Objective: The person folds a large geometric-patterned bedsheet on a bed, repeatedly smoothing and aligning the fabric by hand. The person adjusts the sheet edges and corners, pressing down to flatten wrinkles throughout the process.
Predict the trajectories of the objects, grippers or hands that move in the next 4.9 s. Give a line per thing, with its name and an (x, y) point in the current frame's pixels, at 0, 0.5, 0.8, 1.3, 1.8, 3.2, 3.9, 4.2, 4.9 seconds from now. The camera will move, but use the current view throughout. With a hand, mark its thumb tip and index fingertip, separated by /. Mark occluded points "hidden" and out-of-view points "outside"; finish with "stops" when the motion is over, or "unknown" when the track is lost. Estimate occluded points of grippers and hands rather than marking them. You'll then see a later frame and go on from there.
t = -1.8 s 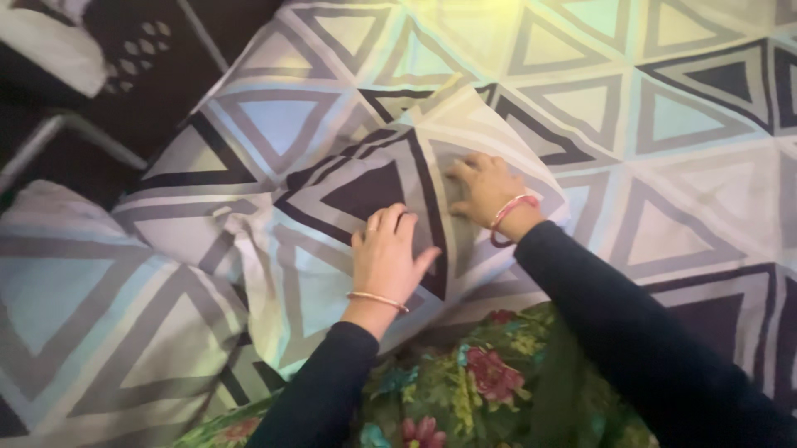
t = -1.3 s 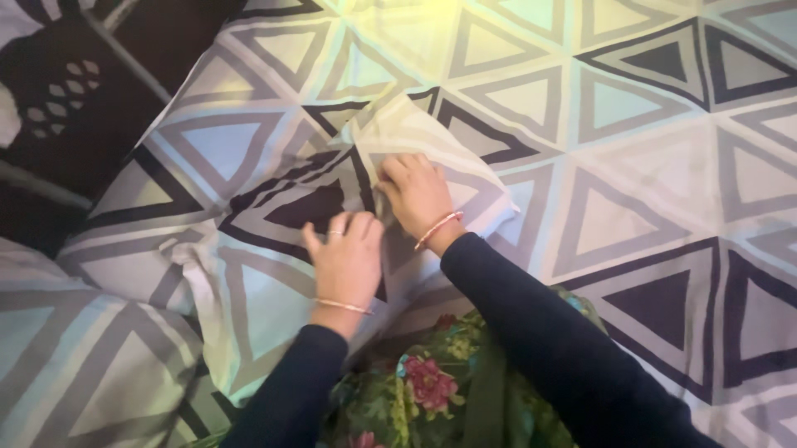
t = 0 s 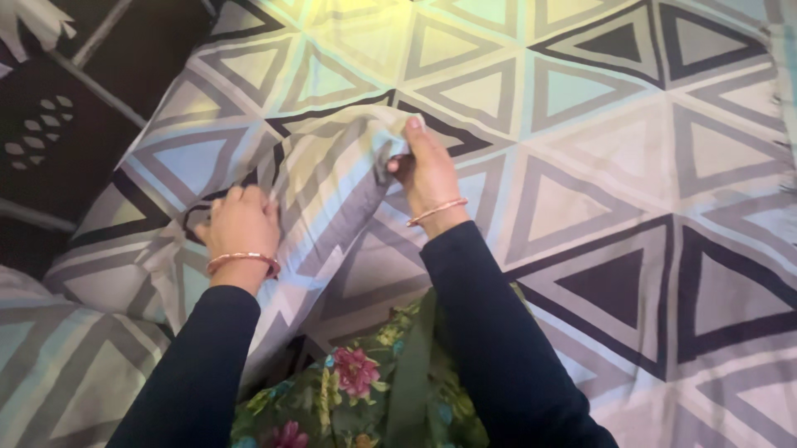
pillow in triangle-patterned pillowcase: (280, 230) (287, 222) (275, 222) (277, 226) (265, 218) (297, 232) (299, 237) stops
left hand: (275, 206)/(262, 206) (363, 168)/(350, 161) (327, 132)/(313, 132) (334, 137)/(322, 142) (333, 154)/(331, 147) (388, 180)/(380, 180) (383, 179)/(370, 159) (386, 209)/(385, 182) (363, 233)/(378, 199)
right hand: (415, 119)/(404, 133) (406, 122)/(392, 139) (388, 125)/(370, 139) (356, 178)/(356, 197) (353, 178)/(355, 199) (422, 170)/(429, 177) (403, 167)/(410, 174) (399, 187)/(410, 207) (388, 239)/(388, 251)

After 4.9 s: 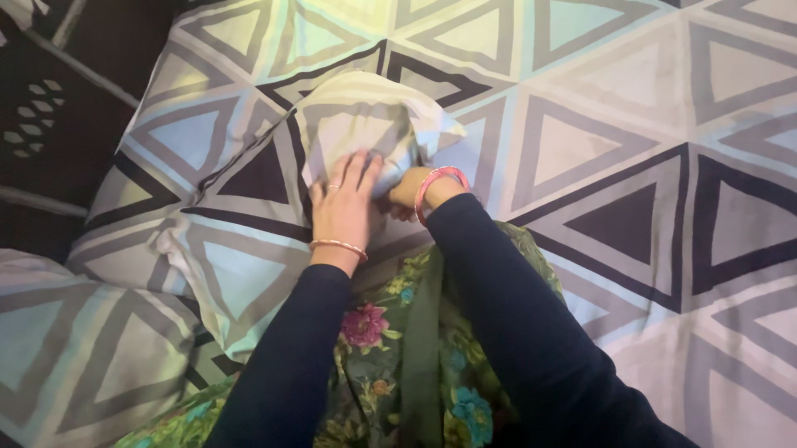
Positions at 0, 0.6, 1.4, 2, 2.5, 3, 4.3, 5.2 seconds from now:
pillow in triangle-patterned pillowcase: (303, 205) (294, 196) (314, 196) (319, 200) (320, 194) (317, 201) (315, 193) (314, 200)
left hand: (365, 192)/(377, 154) (356, 178)/(348, 135) (376, 186)/(374, 152) (389, 179)/(387, 146) (374, 187)/(376, 169) (374, 198)/(373, 181) (358, 251)/(351, 187) (341, 258)/(339, 256)
right hand: (393, 198)/(394, 211) (365, 180)/(374, 198) (342, 160)/(341, 183) (408, 142)/(425, 134) (446, 131)/(448, 128) (422, 133)/(425, 135) (385, 200)/(395, 208) (365, 244)/(382, 231)

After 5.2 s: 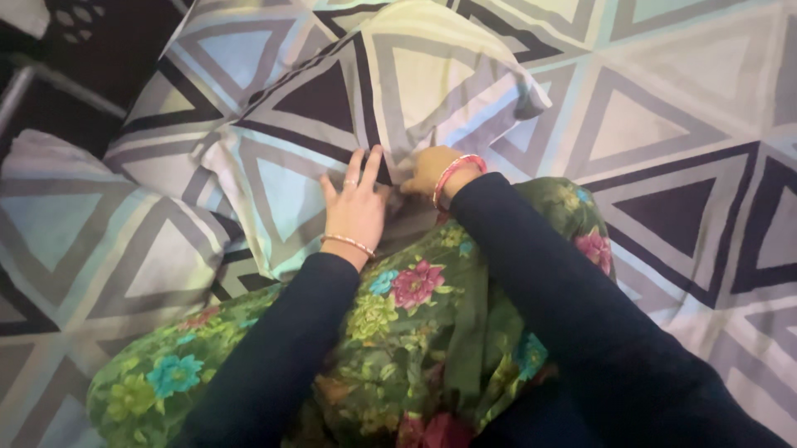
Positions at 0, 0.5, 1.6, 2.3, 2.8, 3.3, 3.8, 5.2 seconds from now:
pillow in triangle-patterned pillowcase: (364, 134) (364, 135) (363, 133) (360, 124) (355, 114) (354, 114) (365, 135) (359, 118)
left hand: (382, 198)/(380, 195) (381, 206)/(372, 190) (377, 197)/(368, 198) (366, 181)/(351, 179) (343, 193)/(330, 180) (337, 177)/(331, 173) (345, 210)/(335, 200) (340, 152)/(319, 117)
right hand: (406, 189)/(423, 179) (411, 184)/(412, 182) (390, 196)/(403, 186) (364, 187)/(373, 187) (347, 174)/(368, 194) (347, 170)/(363, 193) (350, 177)/(359, 175) (340, 138)/(337, 108)

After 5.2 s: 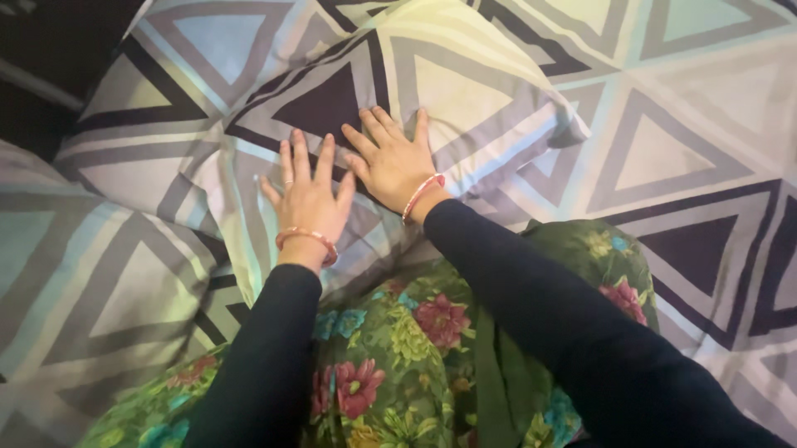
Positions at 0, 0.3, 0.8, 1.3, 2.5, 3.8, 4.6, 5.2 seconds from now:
pillow in triangle-patterned pillowcase: (371, 137) (373, 140) (374, 143) (367, 146) (378, 134) (379, 143) (367, 147) (371, 154)
left hand: (348, 175)/(324, 133) (333, 167)/(299, 128) (362, 162)/(340, 120) (405, 151)/(394, 108) (415, 108)/(406, 64) (328, 128)/(281, 99) (258, 167)/(204, 140) (272, 188)/(241, 173)
right hand: (350, 160)/(345, 124) (347, 163)/(346, 122) (375, 133)/(384, 89) (424, 107)/(449, 65) (436, 76)/(458, 41) (372, 97)/(391, 49) (295, 183)/(285, 127) (299, 216)/(283, 171)

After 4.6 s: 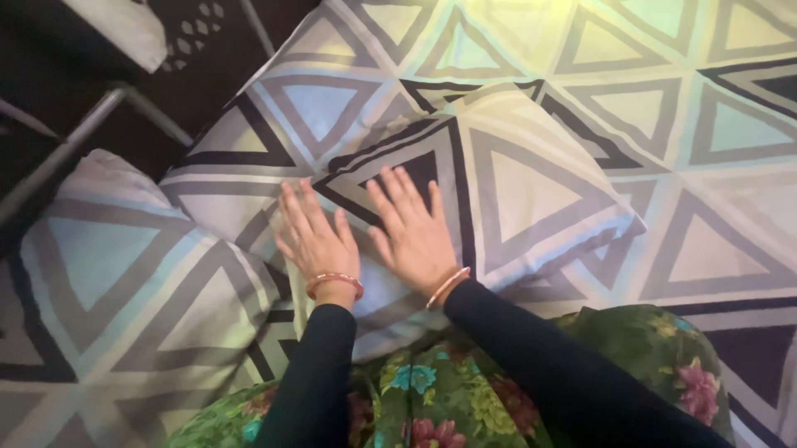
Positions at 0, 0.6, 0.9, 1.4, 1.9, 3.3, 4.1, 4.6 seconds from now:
pillow in triangle-patterned pillowcase: (442, 212) (440, 217) (440, 219) (436, 213) (441, 215) (442, 211) (403, 155) (394, 155)
left hand: (340, 216)/(302, 188) (345, 235)/(318, 218) (344, 239)/(307, 228) (351, 254)/(303, 242) (354, 254)/(313, 252) (348, 206)/(331, 193) (294, 171)/(280, 152) (351, 180)/(314, 139)
right hand: (376, 234)/(378, 186) (370, 265)/(363, 222) (372, 273)/(365, 226) (387, 260)/(389, 214) (413, 261)/(409, 222) (476, 229)/(539, 216) (503, 179)/(507, 181) (428, 174)/(440, 145)

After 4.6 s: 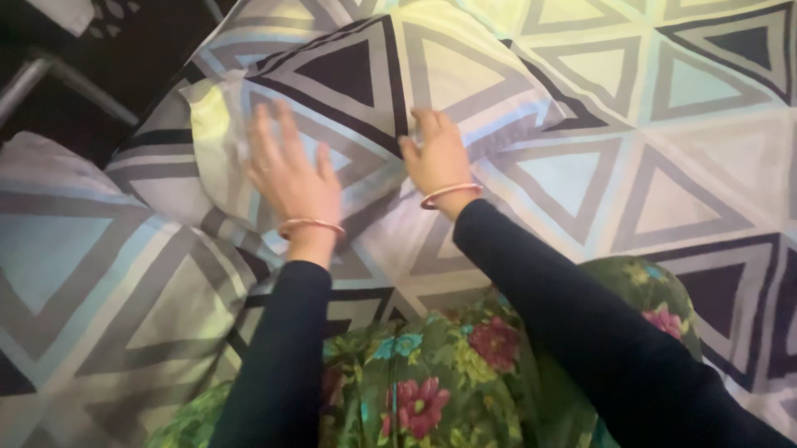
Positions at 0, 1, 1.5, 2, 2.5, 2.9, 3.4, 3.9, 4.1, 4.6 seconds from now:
pillow in triangle-patterned pillowcase: (367, 122) (367, 107) (371, 108) (377, 107) (375, 107) (368, 110) (369, 119) (372, 116) (375, 118) (367, 112)
left hand: (324, 151)/(280, 107) (395, 134)/(374, 96) (433, 119)/(416, 83) (465, 98)/(454, 70) (453, 68)/(440, 38) (451, 68)/(437, 39) (453, 68)/(439, 39) (452, 85)/(442, 60) (451, 84)/(440, 55) (452, 71)/(436, 40)
right hand: (404, 141)/(414, 110) (397, 120)/(403, 85) (435, 99)/(443, 62) (478, 80)/(491, 52) (464, 72)/(468, 48) (443, 51)/(444, 27) (423, 31)/(426, 28) (385, 49)/(393, 18) (365, 30)/(379, 2) (306, 94)/(301, 62)

